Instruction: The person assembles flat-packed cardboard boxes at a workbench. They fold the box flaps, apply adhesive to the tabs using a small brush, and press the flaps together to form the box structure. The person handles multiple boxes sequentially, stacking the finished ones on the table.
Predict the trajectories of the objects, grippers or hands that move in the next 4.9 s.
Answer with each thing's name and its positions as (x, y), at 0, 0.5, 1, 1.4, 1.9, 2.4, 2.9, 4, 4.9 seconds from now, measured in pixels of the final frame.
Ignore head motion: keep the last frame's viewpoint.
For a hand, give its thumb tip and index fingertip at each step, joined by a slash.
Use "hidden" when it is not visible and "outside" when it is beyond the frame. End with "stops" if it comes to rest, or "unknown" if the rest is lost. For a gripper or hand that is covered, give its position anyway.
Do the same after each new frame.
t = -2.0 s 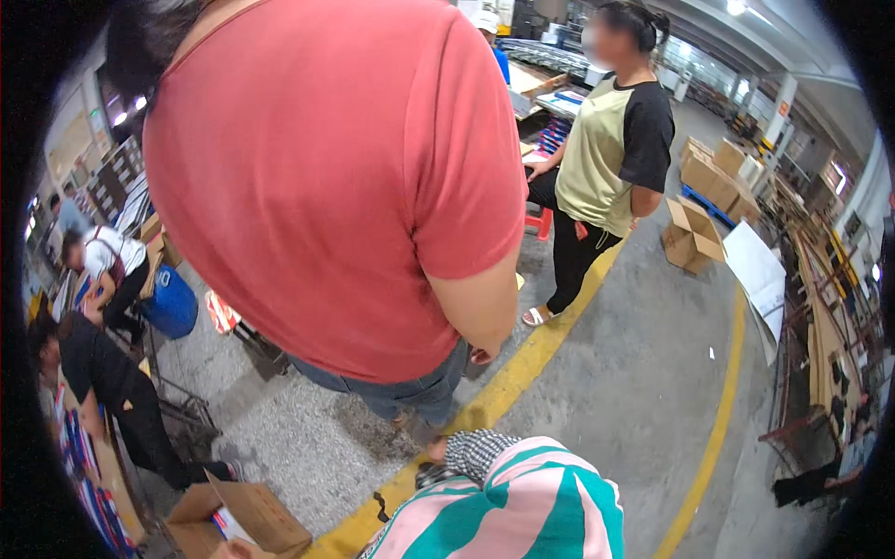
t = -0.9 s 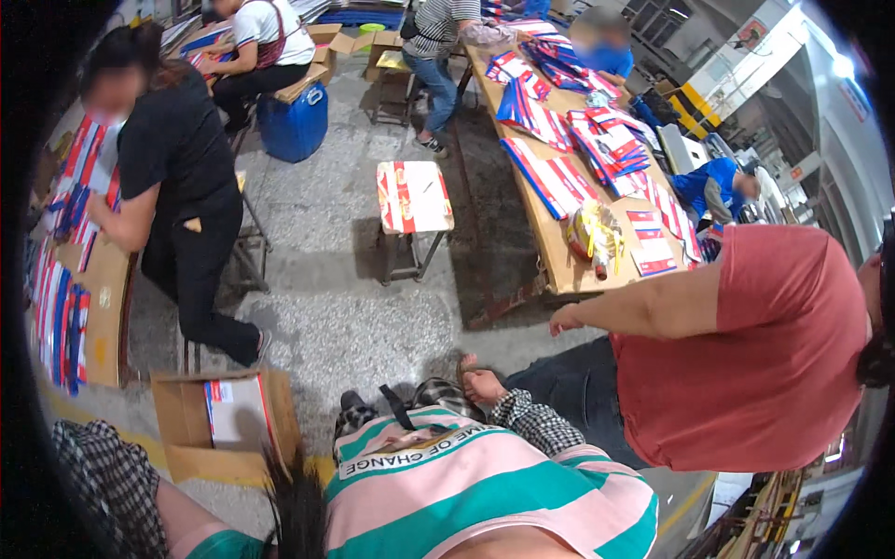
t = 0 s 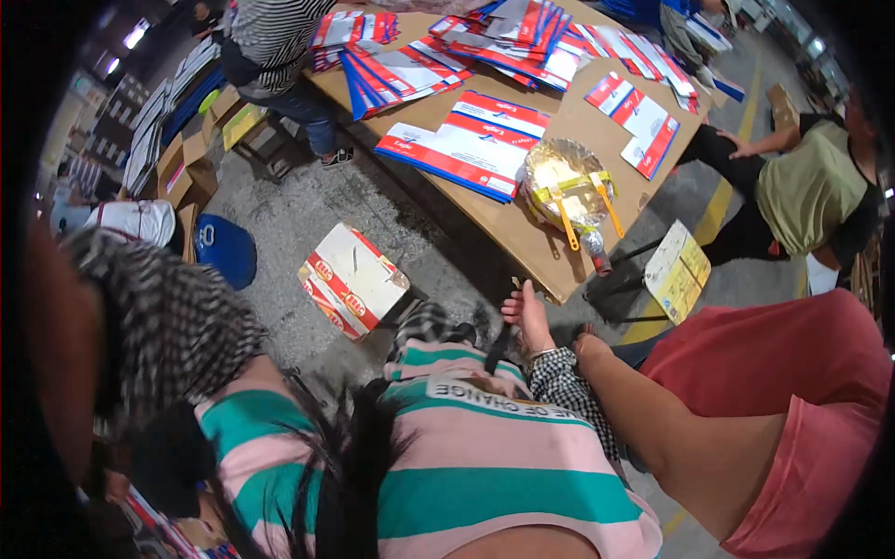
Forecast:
red, white and blue flat Eagle box: (475, 144) (475, 144) (475, 144) (475, 144) (475, 144) (475, 144) (475, 144) (455, 128) (456, 124)
thin stack of flat Eagle boxes: (473, 150) (473, 150) (473, 150) (473, 150) (473, 150) (473, 150) (473, 150) (471, 132) (411, 127)
left hand: (68, 386)/(140, 446) (348, 435)/(477, 479) (442, 140)/(443, 125) (423, 167)/(435, 146) (422, 162)/(433, 141) (432, 145)/(439, 132) (391, 152)/(393, 143) (413, 130)/(421, 112) (427, 110)/(424, 118)
right hand: (529, 282)/(512, 296) (548, 283)/(524, 296) (554, 296)/(531, 303) (569, 312)/(558, 311) (575, 304)/(574, 304) (564, 289)/(552, 288) (551, 280)/(543, 280) (448, 180)/(470, 171) (438, 184)/(468, 166)

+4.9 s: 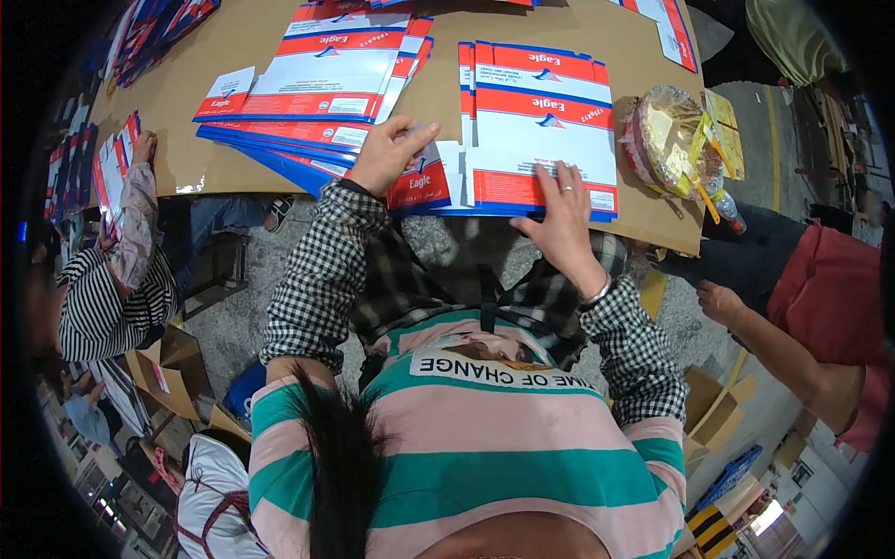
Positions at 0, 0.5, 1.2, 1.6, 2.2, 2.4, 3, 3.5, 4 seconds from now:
red, white and blue flat Eagle box: (534, 143) (555, 119) (525, 134) (467, 142) (514, 109) (521, 96) (512, 93) (517, 99) (499, 121)
red, white and blue flat Eagle box: (327, 70) (327, 70) (327, 70) (327, 70) (327, 70) (327, 70) (314, 74) (312, 68) (298, 71)
left hand: (438, 129)/(428, 140) (332, 176)/(335, 179) (439, 204)/(414, 174) (462, 199)/(444, 169) (249, 86)/(208, 88) (247, 64)/(209, 81) (210, 76)/(212, 79) (189, 87)/(199, 81) (172, 109)/(192, 97)
right hand: (519, 218)/(541, 172) (599, 162)/(584, 153) (593, 186)/(571, 172) (584, 176)/(563, 161) (625, 168)/(606, 147) (627, 163)/(609, 143) (627, 167)/(608, 148) (631, 170)/(613, 150) (595, 195)/(586, 171)

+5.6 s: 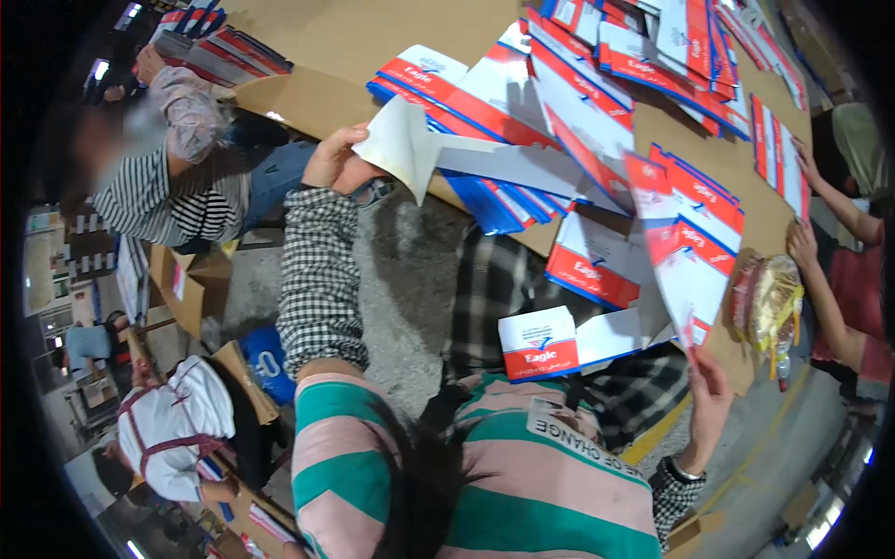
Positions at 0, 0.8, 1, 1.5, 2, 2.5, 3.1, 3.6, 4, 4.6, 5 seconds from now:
red, white and blue flat Eagle box: (681, 266) (681, 287) stops
thick stack of flat Eagle boxes: (489, 126) (489, 126) (489, 126) (489, 126) (489, 126) (489, 126) (519, 139) (516, 125) (510, 124) (559, 70) (565, 90)
red, white and blue flat Eagle box: (562, 123) (542, 123) (571, 128) (569, 115) (564, 131) (566, 137) (534, 112) (532, 107) (520, 111) (553, 107) (548, 111)
left hand: (359, 126)/(394, 114) (372, 99)/(399, 121) (383, 110)/(398, 126) (445, 151)/(428, 125) (453, 158)/(433, 129) (455, 147)/(404, 120) (412, 75)/(376, 56) (412, 87)/(404, 86) (396, 87)/(390, 87) (405, 132)/(427, 107) (430, 119)/(442, 99)
right hand: (693, 376)/(697, 355) (576, 169)/(584, 145) (592, 165)/(589, 157) (577, 179)/(585, 147) (553, 190)/(562, 164) (545, 204)/(555, 175) (581, 199)/(590, 185) (583, 148)/(568, 163) (543, 172)/(536, 166) (581, 234)/(585, 210) (727, 228)/(740, 155)

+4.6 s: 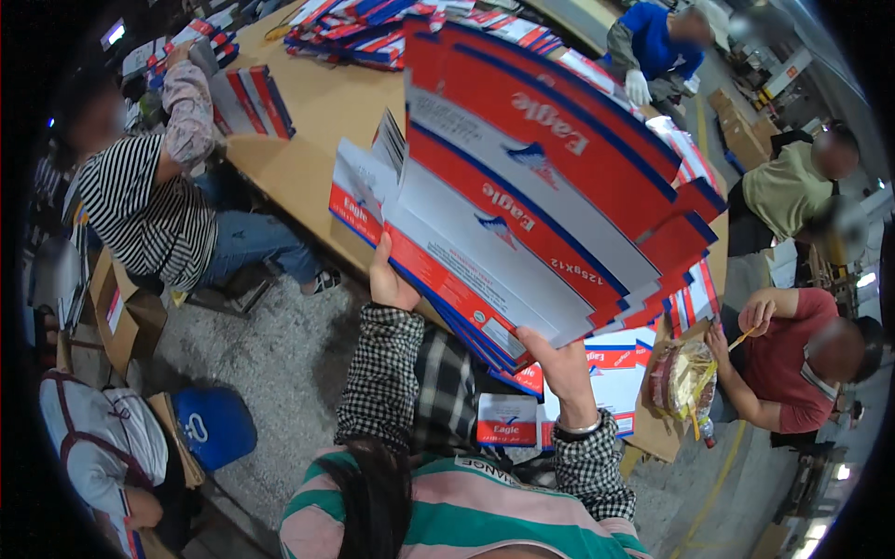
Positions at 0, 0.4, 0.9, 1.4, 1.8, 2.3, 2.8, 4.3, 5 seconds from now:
thick stack of flat Eagle boxes: (520, 210) (526, 217) (541, 167) (546, 204) (605, 211) (704, 67) (623, 107) (614, 106) (615, 105)
red, white and blue flat Eagle box: (503, 231) (497, 233) (509, 233) (522, 233) (535, 233) (696, 65) (623, 112) (615, 113) (616, 112)
left hand: (383, 235)/(401, 216) (403, 228)/(413, 211) (456, 222)/(444, 176) (458, 245)/(453, 215) (483, 197)/(484, 165) outside (498, 209)/(494, 200) stops
right hand: (520, 331)/(523, 313) (633, 318)/(646, 265) (605, 242)/(613, 210) (578, 275)/(581, 257) (585, 301)/(577, 288) (692, 123)/(687, 112) (618, 137)/(616, 135) (617, 132)/(598, 135) (617, 131)/(598, 135)

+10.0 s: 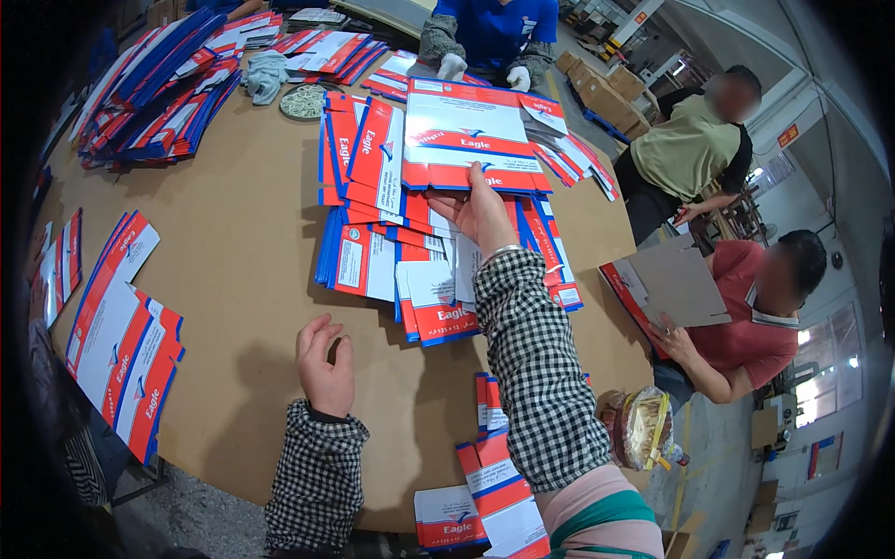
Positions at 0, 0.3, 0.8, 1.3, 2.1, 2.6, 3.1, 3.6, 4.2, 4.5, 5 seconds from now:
red, white and blue flat Eagle box: (498, 493) (498, 493) (498, 493) (498, 493) (526, 486) (489, 505) (499, 519) (522, 528) (551, 465) (562, 434) (519, 450)
thick stack of flat Eagle boxes: (468, 136) (467, 134) (483, 122) (578, 167) (578, 167) (578, 167) (578, 167) (578, 167) hidden hidden hidden
red, white and blue flat Eagle box: (468, 131) (468, 129) (484, 116) hidden hidden hidden hidden hidden hidden hidden hidden
right hand: (478, 163)/(451, 172) (478, 162)/(448, 171) (490, 157)/(448, 182) (443, 160)/(430, 181) (575, 516)/(558, 518) (578, 504)/(586, 499) (539, 536)/(526, 526) (585, 528)/(574, 518) (610, 459)/(599, 445) (588, 435)/(579, 424) (561, 447)/(573, 430)

